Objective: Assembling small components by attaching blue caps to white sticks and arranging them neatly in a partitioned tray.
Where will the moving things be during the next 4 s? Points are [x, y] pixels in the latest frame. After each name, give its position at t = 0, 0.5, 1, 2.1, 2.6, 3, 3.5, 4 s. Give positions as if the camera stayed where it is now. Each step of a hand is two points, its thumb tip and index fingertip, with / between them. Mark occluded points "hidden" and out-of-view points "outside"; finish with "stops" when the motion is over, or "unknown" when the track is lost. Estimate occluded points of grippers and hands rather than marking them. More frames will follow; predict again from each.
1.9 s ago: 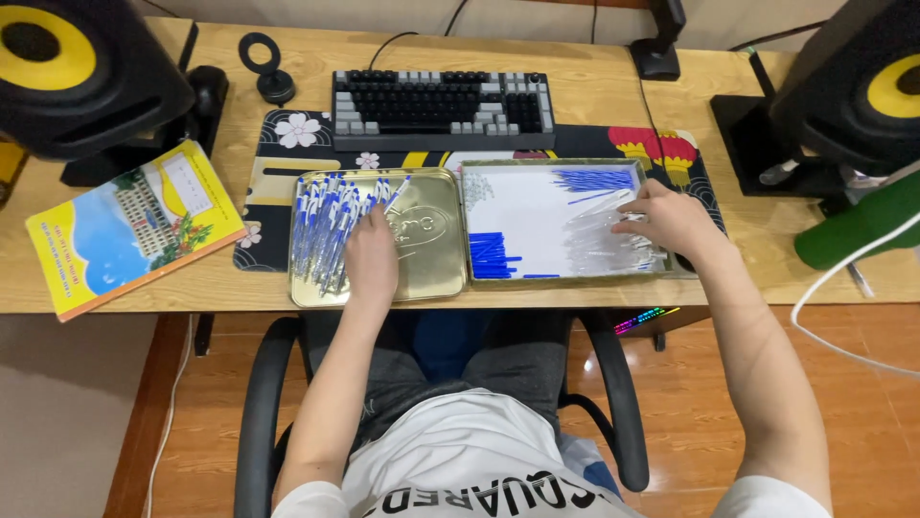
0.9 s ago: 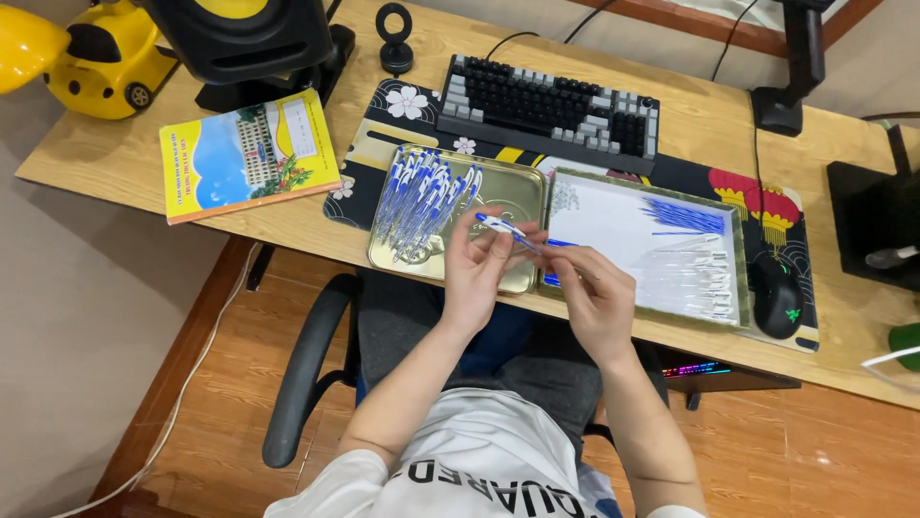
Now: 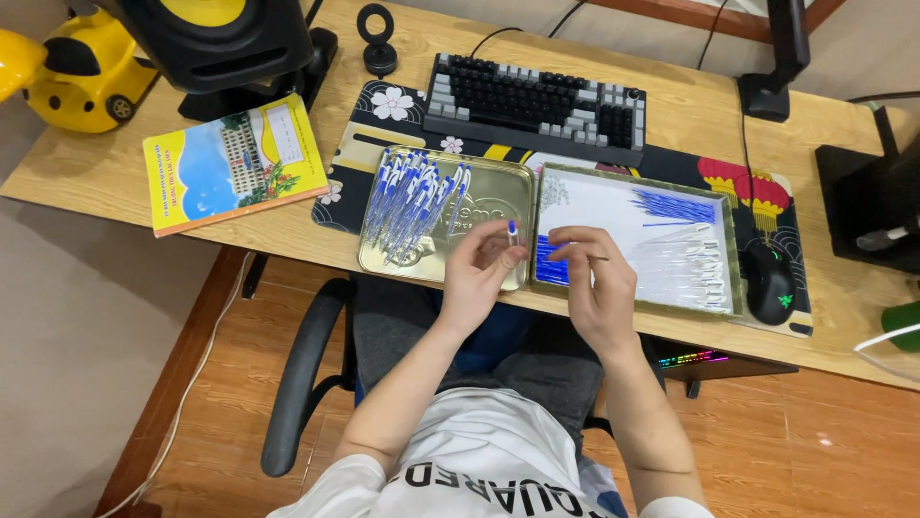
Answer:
clear pen with white clip: [513, 237] [529, 254] [521, 264] [541, 257] [572, 232] [711, 195] [581, 169] [531, 196]
thin blue ink refill: hidden hidden hidden hidden hidden [558, 266] [522, 255] [511, 227]
left hand: [518, 246]/[509, 221] [549, 252]/[554, 230] [510, 264]/[533, 248] [497, 249]/[496, 245] [553, 292]/[556, 287] [546, 292]/[547, 284] [518, 281]/[520, 275] [512, 267]/[519, 258]
right hand: [573, 246]/[547, 249] [556, 241]/[561, 217] [573, 235]/[576, 226] [535, 285]/[536, 263] [561, 241]/[559, 243] [689, 200]/[672, 200] [572, 190]/[574, 198] [526, 217]/[522, 218]

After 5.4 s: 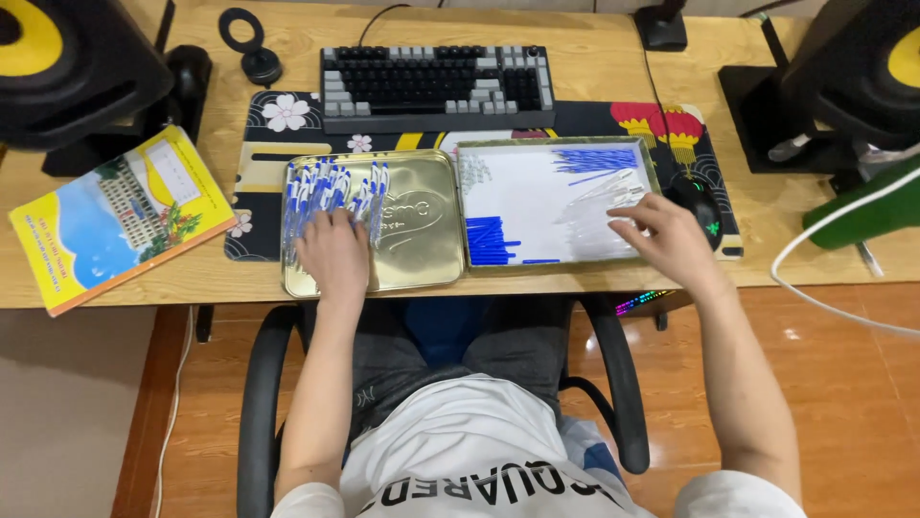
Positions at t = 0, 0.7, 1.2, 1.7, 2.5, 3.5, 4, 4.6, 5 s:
clear pen with white clip: hidden [453, 271] [434, 264] [426, 268] [449, 278] [417, 283] [504, 241] [616, 175] [532, 180]
blue pen plunger: hidden hidden hidden hidden [474, 267] [481, 235] hidden hidden hidden
left hand: [358, 229]/[347, 221] [455, 284]/[459, 267] [433, 259]/[423, 241] [420, 263]/[423, 254] [464, 274]/[459, 261] [374, 254]/[383, 246] [476, 285]/[481, 277] [482, 286]/[485, 278] [472, 284]/[474, 277]
right hand: [612, 226]/[609, 213] [458, 256]/[445, 250] [468, 288]/[452, 283] [462, 278]/[445, 272] [502, 267]/[475, 249] [487, 241]/[480, 237] [495, 249]/[490, 242] [594, 183]/[583, 176] [488, 208]/[490, 209]

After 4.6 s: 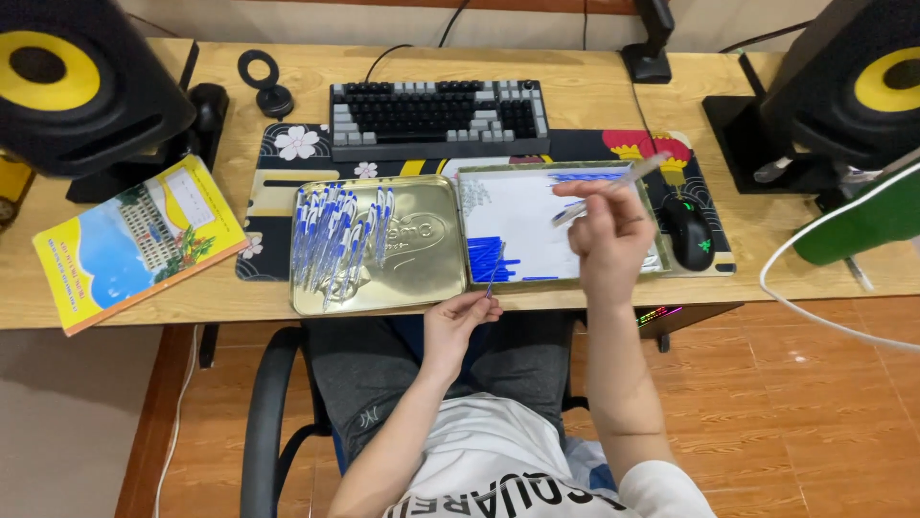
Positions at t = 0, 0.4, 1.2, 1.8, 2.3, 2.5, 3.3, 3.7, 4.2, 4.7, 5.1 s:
clear pen with white clip: [611, 189] [534, 197] [479, 235] hidden hidden hidden hidden hidden hidden hidden hidden
clear pen with white clip: hidden hidden hidden hidden [392, 206] [432, 225] [456, 276] [456, 267] [451, 272] [479, 280] [412, 288]
thin blue ink refill: [494, 273] [487, 263] [461, 237] hidden hidden hidden hidden hidden hidden hidden hidden
blue pen plunger: hidden hidden hidden hidden hidden hidden hidden hidden hidden [522, 265] [487, 263]
left hand: [488, 299]/[490, 292] [479, 297]/[480, 290] [470, 281]/[473, 267] [407, 226]/[396, 213] [379, 224]/[379, 205] [414, 254]/[424, 226] [446, 276]/[426, 256] [451, 269]/[439, 250] [465, 274]/[450, 257] [479, 284]/[482, 266] [403, 274]/[403, 254]
right hand: [591, 196]/[581, 190] [493, 223]/[495, 224] [463, 263]/[462, 252] [613, 204]/[610, 202] [622, 220]/[623, 211] [563, 238]/[553, 223] [502, 256]/[489, 276] [486, 276]/[471, 272] [483, 279]/[472, 282] [525, 261]/[517, 258] [490, 272]/[486, 260]

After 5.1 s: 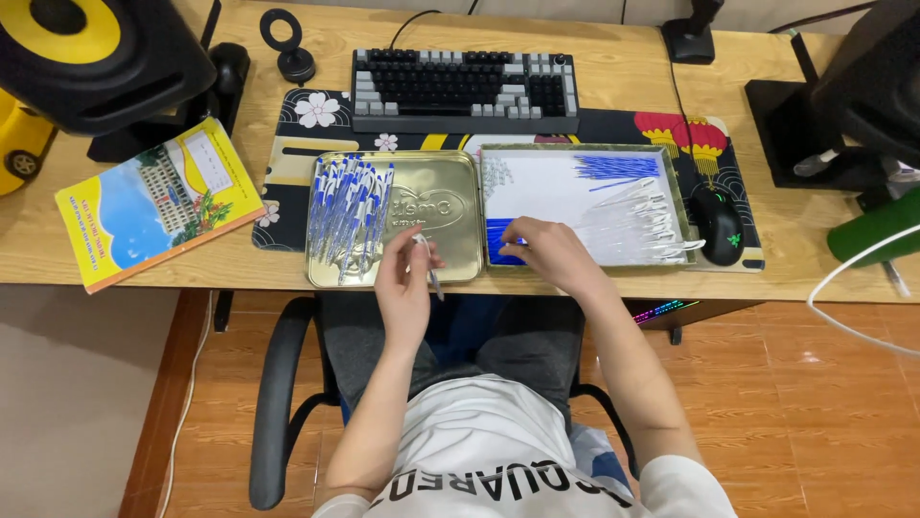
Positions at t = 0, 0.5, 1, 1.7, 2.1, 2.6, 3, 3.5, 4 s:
clear pen with white clip: [428, 263] [433, 240] [506, 228] [541, 183] [519, 166] [474, 205] hidden hidden hidden
thin blue ink refill: hidden hidden hidden [502, 236] [474, 237] [462, 209] hidden hidden hidden
left hand: [419, 249]/[421, 228] [389, 239]/[384, 224] [502, 273]/[504, 267] [496, 273]/[496, 267] [470, 274]/[472, 268] [474, 250]/[477, 245] [398, 228]/[391, 216] [390, 225]/[382, 208] [399, 225]/[388, 215]
right hand: [508, 252]/[505, 240] [497, 243]/[494, 240] [498, 232]/[499, 228] [520, 212]/[514, 203] [509, 182]/[522, 201] [464, 231]/[466, 235] [617, 170]/[616, 168] [652, 222]/[652, 215] [694, 216]/[691, 208]

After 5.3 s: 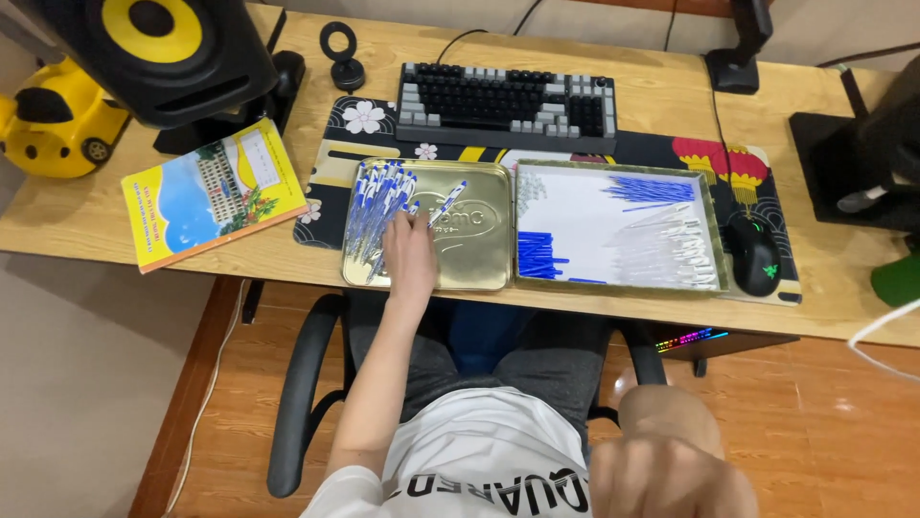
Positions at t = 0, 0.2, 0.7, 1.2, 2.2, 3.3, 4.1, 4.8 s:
clear pen with white clip: hidden hidden hidden hidden [462, 233] [505, 273] [519, 301] [458, 289]
blue pen plunger: hidden hidden hidden hidden hidden hidden [526, 300] [550, 261]
left hand: [426, 231]/[424, 212] [428, 229]/[427, 211] [428, 230]/[428, 217] [427, 226]/[427, 211] [468, 241]/[468, 222] [498, 273]/[489, 252] [518, 303]/[532, 302] [476, 277]/[487, 275]
right hand: outside/[707, 502] outside/[717, 493] outside/[745, 484] [752, 505]/[798, 493] [756, 437]/[748, 439] [523, 290]/[517, 284] [526, 300]/[522, 288] [562, 264]/[560, 253]

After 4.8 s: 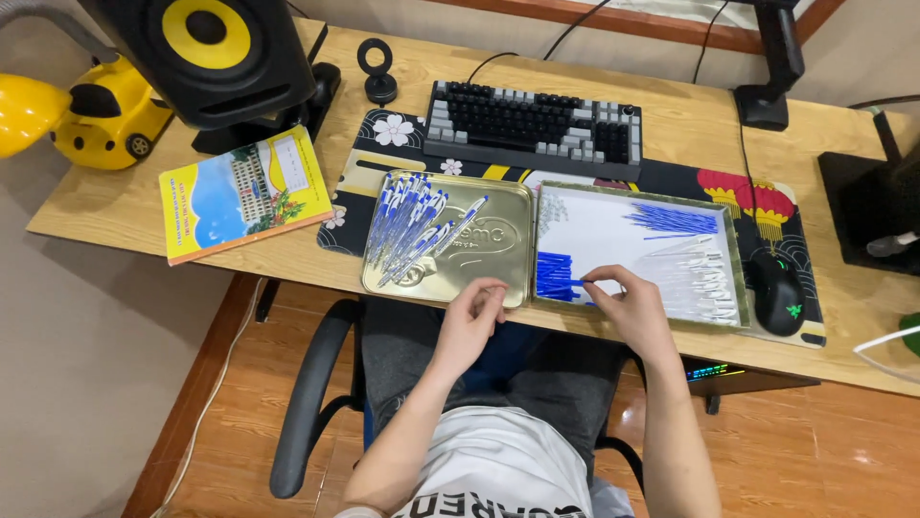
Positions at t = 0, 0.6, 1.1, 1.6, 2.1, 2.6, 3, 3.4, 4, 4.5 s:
clear pen with white clip: [480, 302] [526, 296] [521, 300] [529, 289] [571, 292] [575, 290] [669, 258] [609, 221] [599, 238] [679, 211]
thin blue ink refill: hidden hidden hidden hidden hidden hidden [550, 301] [542, 279] [586, 241] [660, 203]
left hand: [499, 292]/[510, 290] [477, 281]/[484, 277] [473, 282]/[482, 277] [474, 296]/[480, 289] [521, 313]/[528, 307] [538, 336]/[536, 330] [528, 330]/[529, 324] [523, 316]/[523, 314] [569, 279]/[575, 278] [474, 230]/[482, 224]
right hand: [585, 286]/[584, 275] [557, 288]/[549, 280] outside [752, 349]/[722, 320] [570, 297]/[564, 296] [572, 290]/[575, 282] [656, 262]/[656, 253] [582, 216]/[582, 223] [581, 261]/[577, 255] [674, 215]/[675, 208]

